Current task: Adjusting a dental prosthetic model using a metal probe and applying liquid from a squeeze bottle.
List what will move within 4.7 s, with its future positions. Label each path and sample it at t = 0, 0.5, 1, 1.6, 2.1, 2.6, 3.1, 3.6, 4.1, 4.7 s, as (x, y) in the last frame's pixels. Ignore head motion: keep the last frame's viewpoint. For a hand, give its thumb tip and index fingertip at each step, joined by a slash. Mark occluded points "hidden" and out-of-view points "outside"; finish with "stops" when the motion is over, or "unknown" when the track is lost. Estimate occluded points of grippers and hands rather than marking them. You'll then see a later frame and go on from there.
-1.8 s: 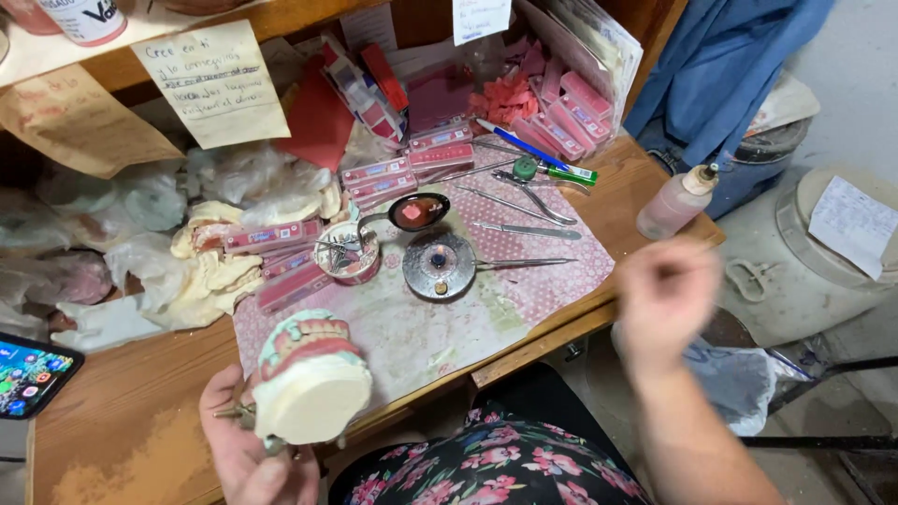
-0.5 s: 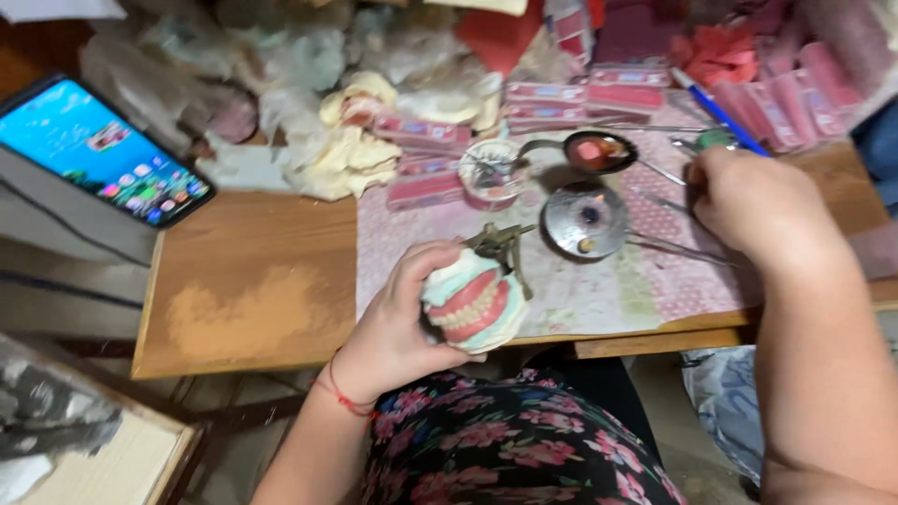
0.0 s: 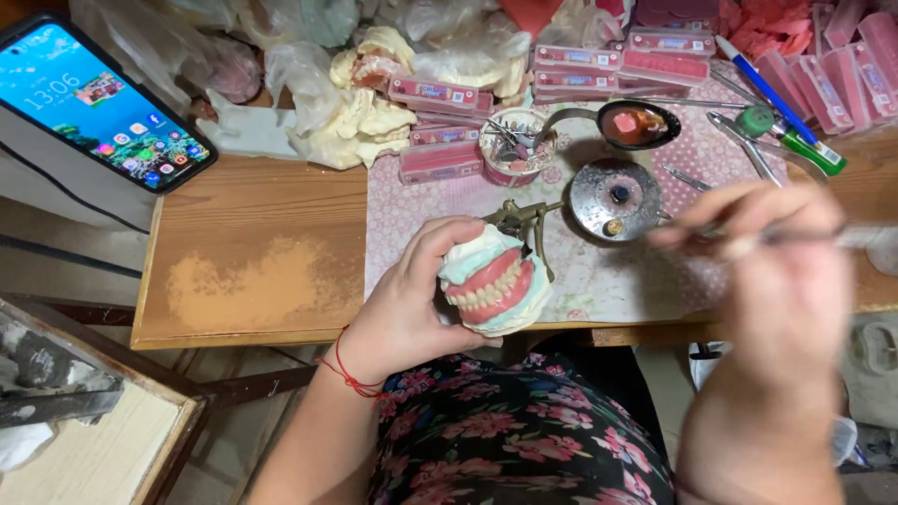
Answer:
long metal wax probe: (786, 234) (668, 298) (658, 305) (650, 294) (653, 287) (640, 277) (674, 266) (677, 261) (808, 210) (848, 47)
left hand: (496, 337)/(477, 231) (501, 333)/(485, 226) (499, 325)/(485, 223) (505, 331)/(487, 224) (501, 330)/(485, 226) (501, 334)/(485, 226) (504, 335)/(484, 227) (505, 338)/(486, 226) (502, 346)/(483, 228) (505, 353)/(488, 231)
right hand: (730, 238)/(738, 233) (568, 287)/(599, 287) (558, 287)/(581, 286) (561, 286)/(581, 288) (554, 285)/(573, 285) (553, 283)/(575, 283) (556, 273)/(580, 272) (558, 272)/(581, 269) (690, 210)/(735, 205) (729, 110)/(751, 94)

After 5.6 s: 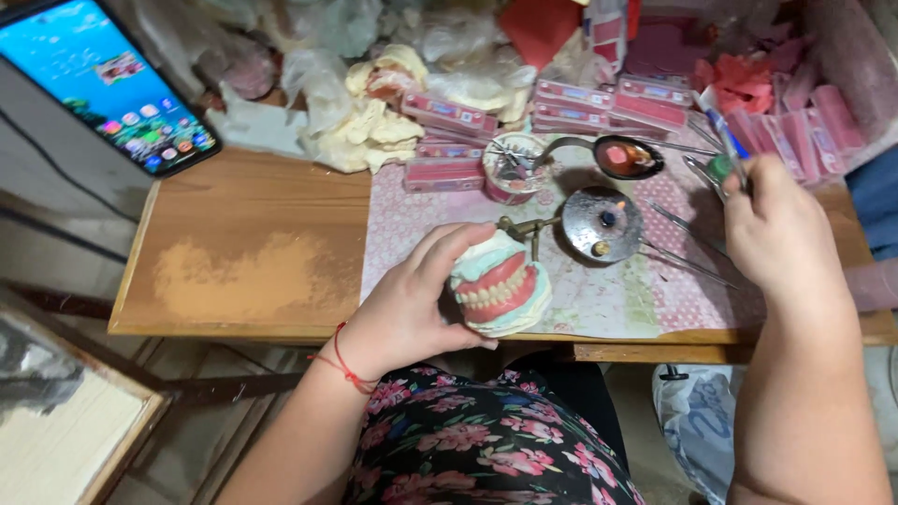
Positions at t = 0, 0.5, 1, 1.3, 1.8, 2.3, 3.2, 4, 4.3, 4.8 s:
dental model on hinged articulator: (498, 281) (498, 287) (511, 299) (524, 301) (535, 318) (536, 321) (528, 352) (451, 174) (447, 167) (440, 186)
long metal wax probe: (731, 154) (690, 200) (702, 206) stops
squeeze bottle with metal nozzle: (873, 286) (873, 286) (873, 286) (873, 286) (873, 286) (873, 286) (873, 286) (557, 305) (529, 305) (528, 318)
left hand: (493, 347)/(490, 233) (478, 340)/(500, 236) (509, 347)/(528, 244) (535, 358)/(533, 243) (483, 350)/(528, 245) (497, 329)/(512, 233) (542, 373)/(568, 351) (477, 233)/(465, 188) (481, 245)/(469, 149) (465, 271)/(460, 181)
right hand: (737, 195)/(735, 186) (740, 209)/(740, 194) (547, 379)/(545, 267) (536, 357)/(531, 267) (579, 368)/(535, 277) (610, 394)/(558, 277) (847, 313)/(850, 302) (534, 349)/(568, 281) (508, 342)/(542, 281) (508, 357)/(537, 292)

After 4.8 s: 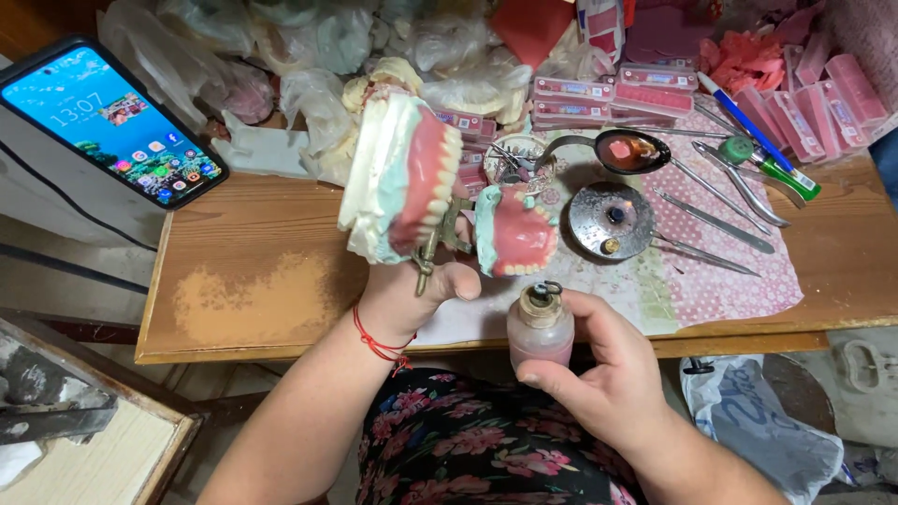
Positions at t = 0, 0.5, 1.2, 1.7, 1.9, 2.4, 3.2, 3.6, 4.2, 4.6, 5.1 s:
dental model on hinged articulator: (442, 203) (425, 180) (417, 181) (428, 196) (433, 203) (434, 202) (448, 208) (463, 210) (462, 222) (451, 230) (435, 232)
squeeze bottle with metal nozzle: (540, 330) (545, 315) (549, 313) (549, 340) (540, 348) (555, 342) (572, 330) (561, 337) (549, 329) (542, 334) (521, 349)
left hand: (472, 289)/(462, 195) (438, 246)/(427, 146) (398, 212)/(427, 148) (424, 244)/(452, 151) (427, 248)/(459, 169) (423, 254)/(463, 200) (419, 243)/(476, 168) (431, 214)/(468, 241) (414, 217)/(478, 186) (394, 215)/(477, 223) (356, 224)/(471, 227)
right hand: (524, 369)/(550, 300) (519, 346)/(561, 289) (533, 350)/(567, 283) (546, 391)/(562, 310) (534, 396)/(548, 317) (546, 387)/(558, 313) (559, 376)/(582, 298) (549, 394)/(561, 308) (540, 378)/(547, 298) (535, 383)/(545, 301) (518, 396)/(521, 319)

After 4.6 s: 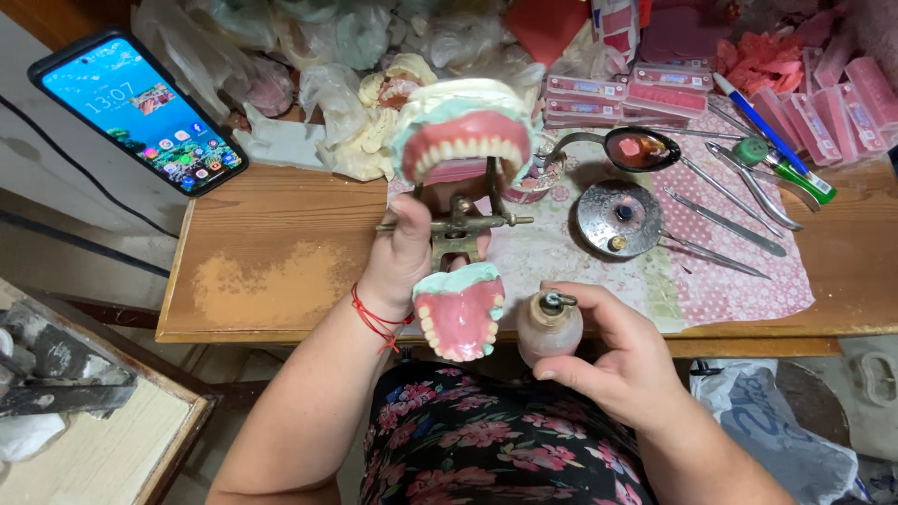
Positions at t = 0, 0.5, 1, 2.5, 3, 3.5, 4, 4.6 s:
dental model on hinged articulator: (460, 217) (445, 218) (448, 208) (443, 186) (437, 189) (416, 195) (410, 199) (411, 183)
squeeze bottle with metal nozzle: (549, 327) (529, 341) (555, 319) (552, 305) (562, 321) (557, 332) (544, 339) (534, 328)
left hand: (405, 200)/(486, 212) (369, 206)/(481, 215) (383, 190)/(479, 191) (419, 202)/(439, 232) (412, 207)/(454, 178) (392, 237)/(439, 167) (388, 241)/(436, 167) (395, 218)/(431, 173)
right hand: (539, 371)/(552, 291) (521, 382)/(527, 308) (544, 371)/(560, 282) (539, 348)/(563, 274) (553, 365)/(573, 290) (549, 376)/(567, 296) (534, 383)/(555, 312) (518, 374)/(549, 299)

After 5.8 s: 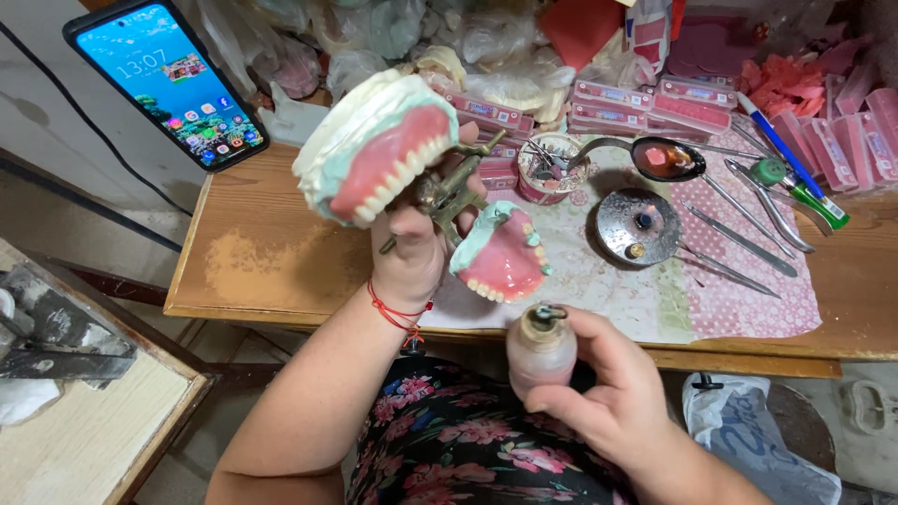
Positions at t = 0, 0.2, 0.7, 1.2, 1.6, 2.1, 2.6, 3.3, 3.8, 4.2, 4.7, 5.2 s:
dental model on hinged articulator: (435, 189) (434, 189) (451, 160) (454, 150) (466, 175) (477, 182) (489, 187) (503, 196) (517, 168) (562, 147) (536, 156) (548, 169)
squeeze bottle with metal nozzle: (542, 351) (530, 347) (527, 321) (547, 326) (606, 313) (575, 345) (623, 333) outside stops
short metal wax carver: (728, 269) (728, 269) (728, 269) (728, 269) (728, 269) (728, 269) (728, 269) (728, 269) (729, 260) (711, 259) (750, 246) (736, 216)
left hand: (400, 233)/(463, 134) (398, 244)/(463, 135) (442, 181)/(477, 175) (436, 165)/(464, 139) (435, 169)/(482, 166) (454, 188)/(443, 214) (464, 192)/(474, 210) (484, 183)/(494, 207) (510, 146)/(531, 167) (549, 120)/(510, 182) (520, 126)/(483, 184) (535, 143)/(521, 210)
right hand: (533, 402)/(549, 317) (519, 392)/(541, 312) (499, 362)/(553, 291) (524, 360)/(568, 300) (591, 349)/(630, 292) (575, 390)/(586, 311) (620, 374)/(641, 308) (894, 274)/(876, 271) (730, 277)/(734, 281) (725, 285)/(693, 288) (706, 322)/(722, 263) (728, 242)/(707, 223)

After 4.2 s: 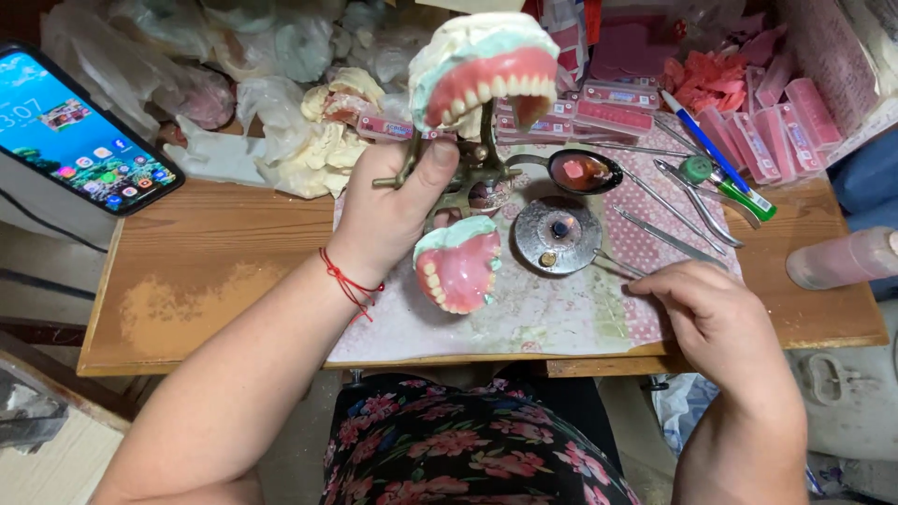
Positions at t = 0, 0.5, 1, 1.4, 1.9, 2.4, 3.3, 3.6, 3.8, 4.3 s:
dental model on hinged articulator: (470, 168) (453, 176) (469, 187) (470, 188) (470, 184) (472, 186) (474, 183) (477, 186) stops
short metal wax carver: (631, 272) (650, 271) (648, 231) (645, 230) (651, 228) (651, 227) (686, 199) (649, 222) (642, 225) (572, 283)
left hand: (449, 144)/(425, 207) (430, 147)/(404, 208) (451, 162)/(448, 231) (449, 160)/(442, 224) (448, 162)/(448, 226) (449, 159)/(448, 225) (446, 163)/(415, 210) (450, 167)/(422, 222) (452, 166)/(436, 234) (455, 171)/(436, 231)
right hand: (662, 287)/(632, 292) (638, 332)/(649, 271) (659, 245)/(640, 226) (650, 242)/(635, 224) (659, 238)/(637, 227) (665, 237)/(637, 227) (707, 206)/(689, 206) (671, 229)/(651, 228) (668, 229)/(649, 230) (626, 302)/(602, 302)

